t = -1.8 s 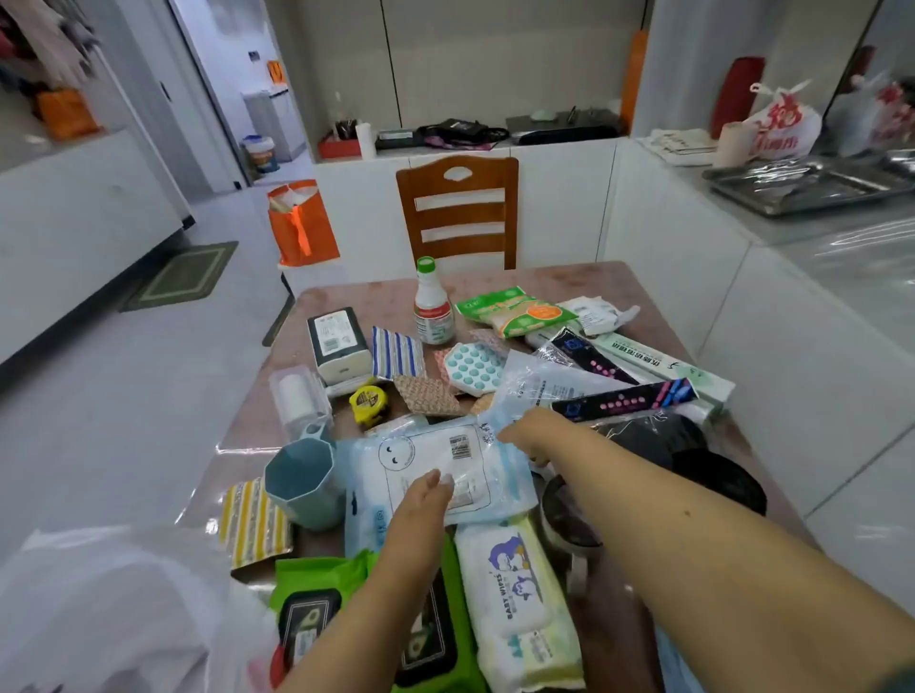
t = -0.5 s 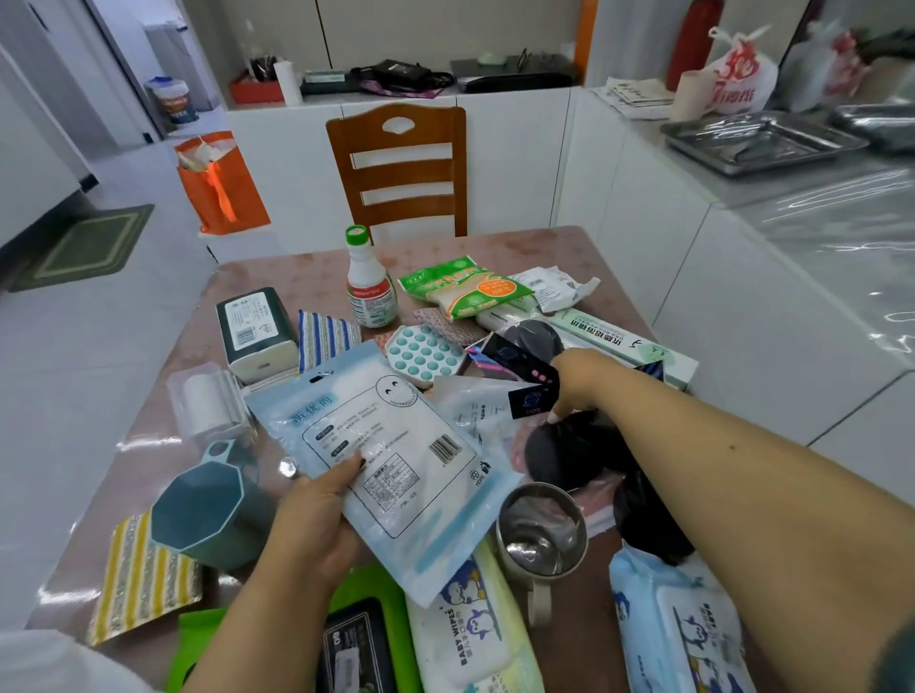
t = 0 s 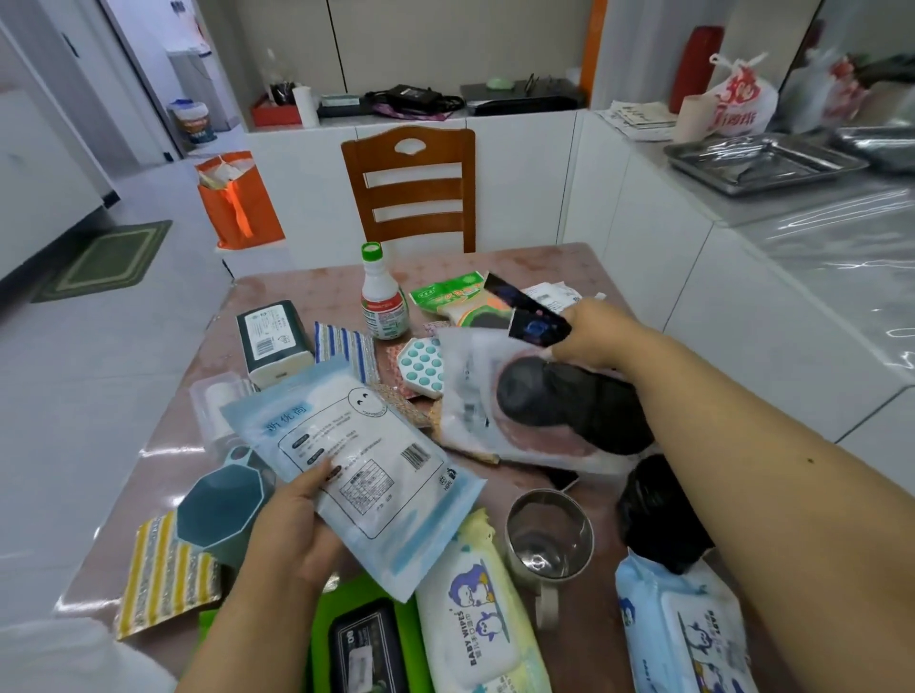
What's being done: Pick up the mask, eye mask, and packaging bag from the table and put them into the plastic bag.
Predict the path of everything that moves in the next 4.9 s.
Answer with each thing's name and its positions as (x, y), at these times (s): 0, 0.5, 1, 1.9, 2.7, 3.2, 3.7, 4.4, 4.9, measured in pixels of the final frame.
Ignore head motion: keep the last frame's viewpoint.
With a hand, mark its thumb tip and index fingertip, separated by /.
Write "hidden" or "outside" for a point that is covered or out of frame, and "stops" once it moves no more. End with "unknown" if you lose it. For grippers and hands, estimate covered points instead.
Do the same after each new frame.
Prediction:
light blue face mask pack: (357, 469) (399, 459) (416, 490) (446, 545) (472, 512) (479, 503) (487, 498) (457, 579) outside
bunch of packaged black and pink eye masks: (543, 400) (468, 336) (435, 443) (415, 445) (385, 388) (382, 389) (368, 385) (331, 372) hidden
packaged black eye mask: (544, 356) (544, 356) (544, 356) (487, 362) (462, 408) (467, 418) (468, 480) (432, 520) (374, 691)
green disposable glove pack: (460, 300) (460, 300) (460, 300) (460, 300) (462, 296) (472, 337) (455, 400) (449, 411) outside
left hand: (342, 460)/(350, 438) (351, 426)/(382, 417) (413, 413)/(432, 402) (411, 445)/(413, 436) (432, 426)/(427, 416) (425, 409)/(428, 408) (449, 413)/(433, 424) (405, 406)/(419, 414) outside/(51, 691)
right hand: (542, 357)/(553, 345) (493, 306)/(493, 303) (449, 382)/(476, 394) (485, 345)/(493, 347) (490, 313)/(488, 313) (502, 354)/(504, 355) (515, 373)/(525, 395) (465, 388)/(459, 392) (330, 624)/(285, 623)

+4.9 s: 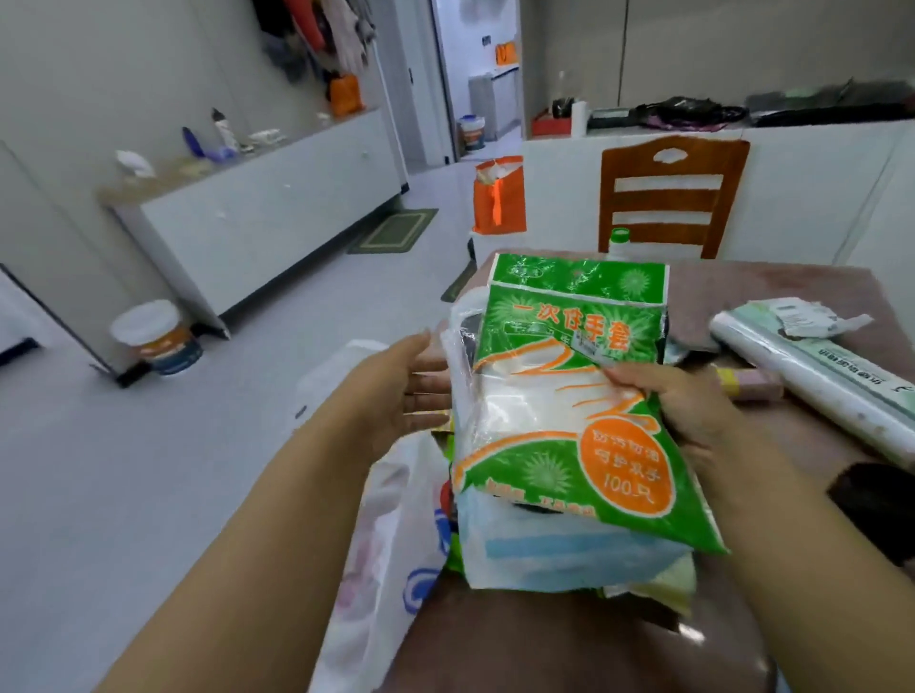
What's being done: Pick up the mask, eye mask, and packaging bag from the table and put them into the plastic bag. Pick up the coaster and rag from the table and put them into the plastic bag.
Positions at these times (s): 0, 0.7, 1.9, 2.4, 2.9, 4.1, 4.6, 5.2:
light blue face mask pack: (550, 550) outside (237, 665) (229, 660) (245, 671) hidden hidden hidden
packaged black eye mask: (580, 472) (476, 589) (324, 610) (311, 621) (299, 627) hidden hidden hidden
green disposable glove pack: (572, 400) (436, 506) (359, 511) (359, 518) (341, 480) stops
white plastic shopping bag: (386, 529) (304, 566) (318, 574) (354, 544) (383, 513) (339, 469) stops
tan woven scouring pad: hidden (654, 404) (654, 404) (654, 404) (654, 404) (669, 411) (584, 378) (560, 362)
left hand: (431, 335)/(454, 374) (274, 456)/(293, 496) (260, 466)/(286, 511) (264, 465)/(287, 520) (355, 366)/(376, 417) (640, 386)/(637, 402) (588, 364)/(586, 364) (596, 349)/(586, 357)
right hand: (597, 375)/(570, 372) (402, 505)/(420, 508) (357, 489)/(368, 533) (476, 386)/(478, 401) (510, 431)/(510, 433) (659, 394)/(689, 383) (623, 342)/(623, 357) (650, 333)/(661, 345)

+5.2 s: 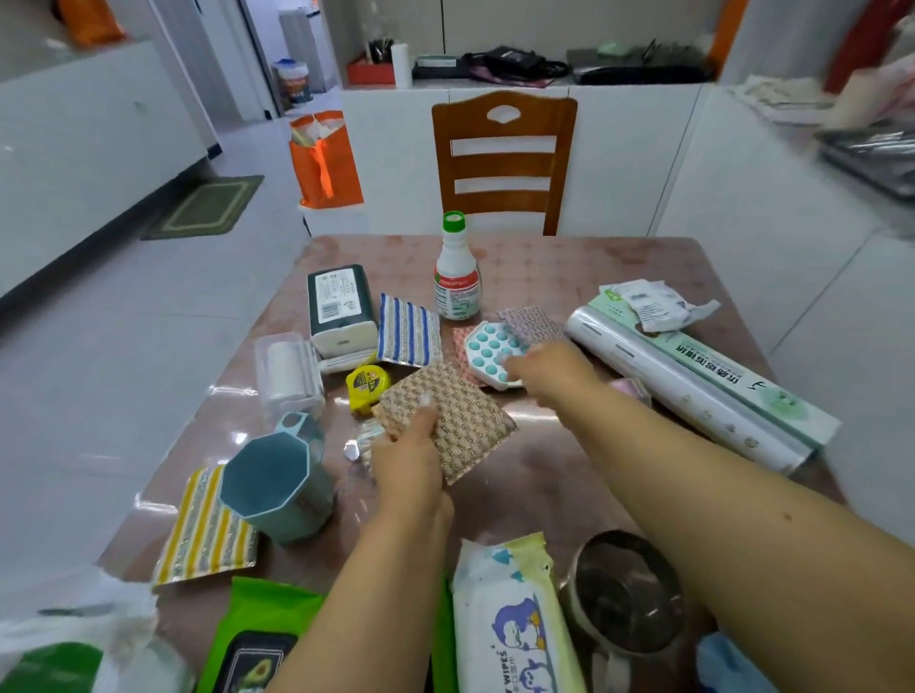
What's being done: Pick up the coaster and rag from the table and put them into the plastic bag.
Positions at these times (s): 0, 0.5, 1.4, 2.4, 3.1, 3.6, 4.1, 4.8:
white plastic shopping bag: (86, 636) (86, 636) (86, 636) (86, 636) (86, 636) (86, 636) (86, 636) outside
brown woven scouring pad: (446, 419) (454, 428) (454, 471) hidden hidden hidden hidden hidden
purple scouring pad: (532, 324) (541, 285) (419, 419) (432, 457) (432, 476) (487, 573) outside outside
pink scouring pad: (462, 347) (462, 347) (473, 349) (400, 405) (401, 421) (472, 538) outside outside
blue striped scouring pad: (409, 332) (409, 332) (409, 332) (409, 332) (435, 321) (455, 463) outside outside
teal dotted octagonal coaster: (496, 354) (496, 354) (559, 346) (536, 380) stops
left hand: (435, 400)/(426, 405) (423, 396)/(434, 412) (419, 407)/(402, 406) (393, 396)/(395, 395) (390, 409)/(380, 409) (386, 453)/(450, 461) outside outside
right hand: (502, 362)/(517, 371) (558, 304)/(564, 287) (454, 365)/(482, 344) (442, 323)/(448, 333) (444, 320)/(450, 334) (458, 492)/(441, 499) outside outside

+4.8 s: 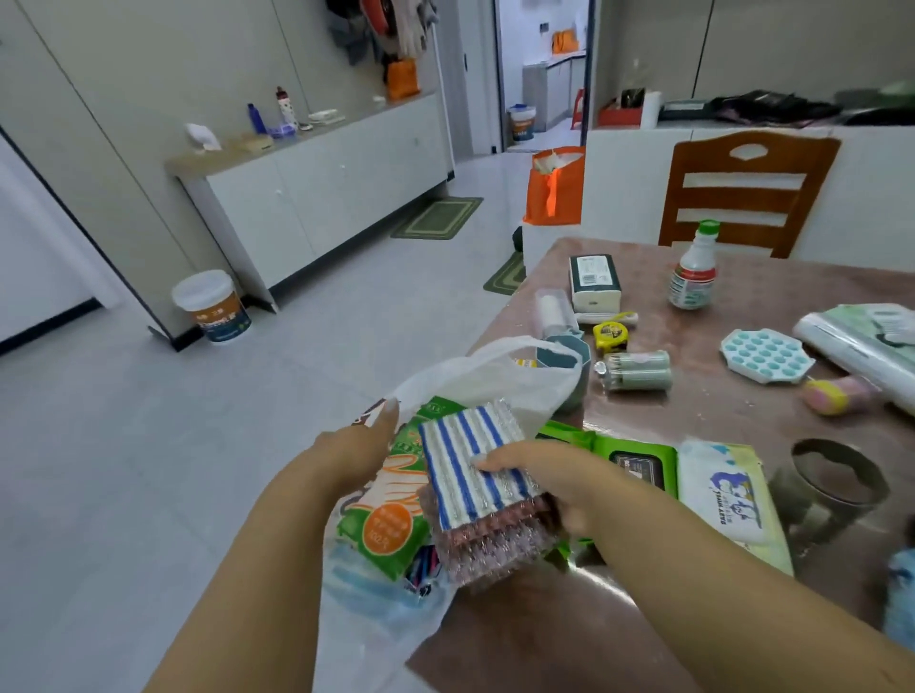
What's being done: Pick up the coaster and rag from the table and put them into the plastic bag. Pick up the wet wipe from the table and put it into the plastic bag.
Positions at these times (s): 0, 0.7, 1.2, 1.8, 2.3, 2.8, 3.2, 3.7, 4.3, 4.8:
white plastic shopping bag: (415, 514) (411, 482) (417, 490) stops
pink scouring pad: (486, 526) (399, 463) (399, 463) (399, 463) (399, 463) hidden hidden hidden hidden hidden
blue striped scouring pad: (479, 464) (439, 411) stops
yellow striped scouring pad: (522, 367) (522, 367) (522, 367) (515, 373) (561, 277) (418, 475) stops
green wet wipe pack: (566, 436) (566, 436) (566, 436) (566, 436) (566, 436) (566, 436) (566, 436) (566, 436) (627, 514) (610, 458)
green wet wipe pack: (636, 469) (636, 469) (636, 469) (636, 469) (636, 469) (636, 469) (634, 489) (644, 509) (717, 499) (632, 528)
left hand: (396, 395)/(379, 451) (373, 346)/(397, 414) (448, 272)/(471, 311) (476, 292)/(495, 322) (411, 278)/(435, 311) (435, 336)/(454, 368) (611, 501)/(613, 495) (631, 493)/(633, 514) (612, 475)/(573, 484) (615, 448)/(650, 497)
right hand: (459, 468)/(472, 473) (572, 236)/(571, 253) (517, 352)/(515, 350) (520, 356)/(521, 347) (578, 235)/(578, 238) (566, 438)/(583, 466) (638, 469)/(656, 488) (629, 466)/(675, 464) (707, 447)/(755, 455) (648, 475)/(668, 500)

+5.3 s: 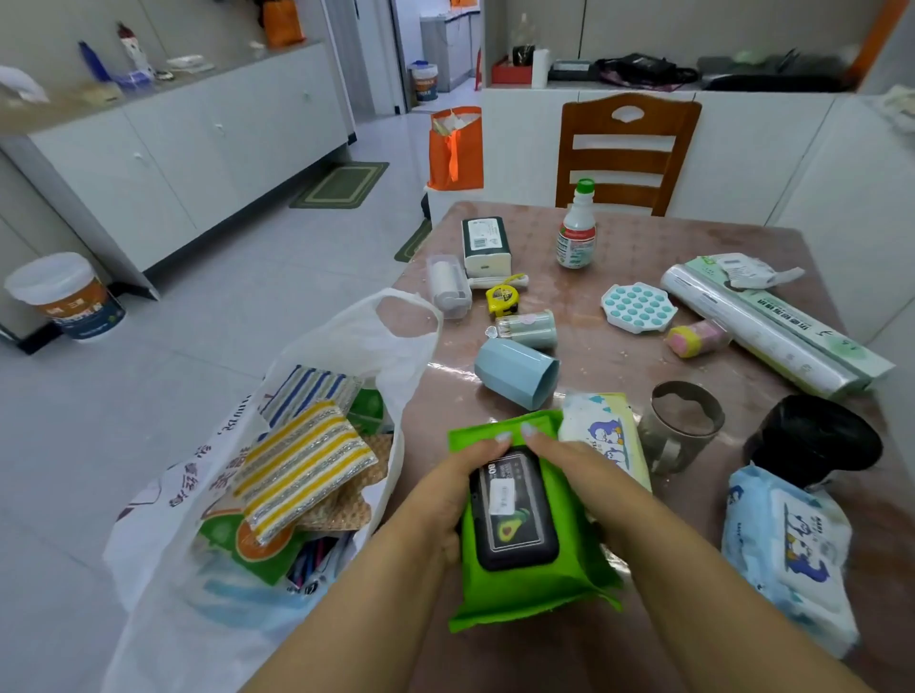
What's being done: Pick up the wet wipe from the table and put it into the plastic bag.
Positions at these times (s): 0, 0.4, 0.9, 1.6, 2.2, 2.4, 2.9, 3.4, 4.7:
light blue face mask pack: (243, 597) hidden hidden (268, 609) hidden hidden hidden hidden hidden
green disposable glove pack: (254, 540) (254, 540) (254, 540) (257, 517) hidden hidden hidden hidden hidden
white plastic shopping bag: (272, 507) (272, 507) (253, 542) (260, 530) (263, 508) (253, 504) (246, 519) (256, 533) (278, 502)
blue striped scouring pad: (310, 391) (310, 391) (310, 391) (292, 381) (294, 399) (294, 399) (294, 399) (294, 399) hidden
green wet wipe pack: hidden hidden hidden hidden (361, 508) (355, 517) (352, 528) (345, 565) (345, 565)
green wet wipe pack: (518, 514) (449, 514) (312, 465) (296, 495) (429, 621) (429, 621) (427, 631) (357, 465) hidden
left hand: (521, 451)/(533, 476) (364, 369)/(385, 429) (168, 419)/(168, 415) (200, 369)/(195, 367) (375, 521)/(376, 481) (377, 489)/(376, 451) (350, 477)/(344, 450) (235, 469)/(247, 502) (306, 373)/(287, 405)
right hand: (517, 428)/(515, 458) (423, 509)/(401, 493) (299, 447)/(293, 446) (369, 341)/(388, 347) (387, 340)/(406, 347) (476, 329)/(446, 386) (427, 548)/(446, 542) (421, 400)/(429, 410) (356, 415)/(347, 446)

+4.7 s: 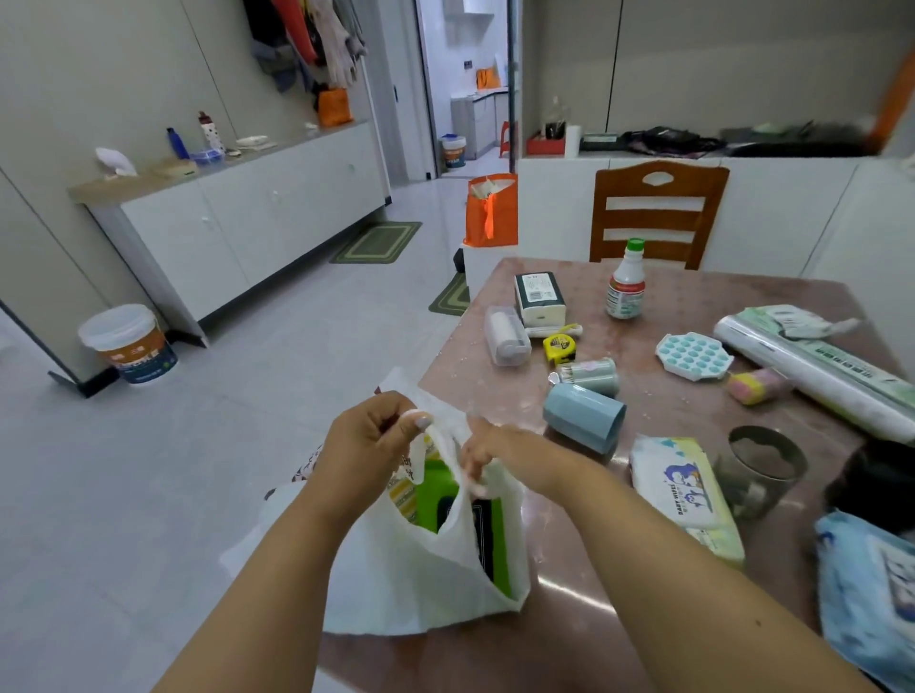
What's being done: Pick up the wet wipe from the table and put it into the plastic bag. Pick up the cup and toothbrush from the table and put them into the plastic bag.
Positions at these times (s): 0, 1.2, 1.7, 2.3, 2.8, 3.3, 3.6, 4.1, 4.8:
white plastic shopping bag: (400, 529) (477, 457) (514, 442) (495, 453) (513, 472) (504, 485) (523, 476) stops
blue striped scouring pad: hidden (556, 388) (591, 384) (578, 384) (561, 389) stops
yellow striped scouring pad: (405, 493) (554, 425) (576, 416) (570, 419) (536, 417) stops
green wet wipe pack: (469, 529) (503, 440) (515, 434) (512, 436) (506, 468) stops
blue octagonal cup: (583, 417) (583, 417) (583, 417) (583, 417) (583, 417) (583, 417) (583, 417) (642, 377) (592, 265)
left hand: (425, 410)/(406, 439) (448, 258)/(400, 267) (404, 281)/(396, 290) (455, 226)/(468, 254) (561, 352)/(537, 325) (551, 332)/(537, 324) (603, 251)/(595, 269) (597, 297)/(592, 307) (566, 286)/(560, 297)
right hand: (463, 450)/(457, 479) (685, 186)/(615, 250) (617, 216)/(607, 271) (627, 313)/(629, 301) (570, 331)/(562, 310) (591, 317)/(580, 324) (615, 358)/(629, 360) (648, 399)/(655, 403) (625, 288)/(615, 308)

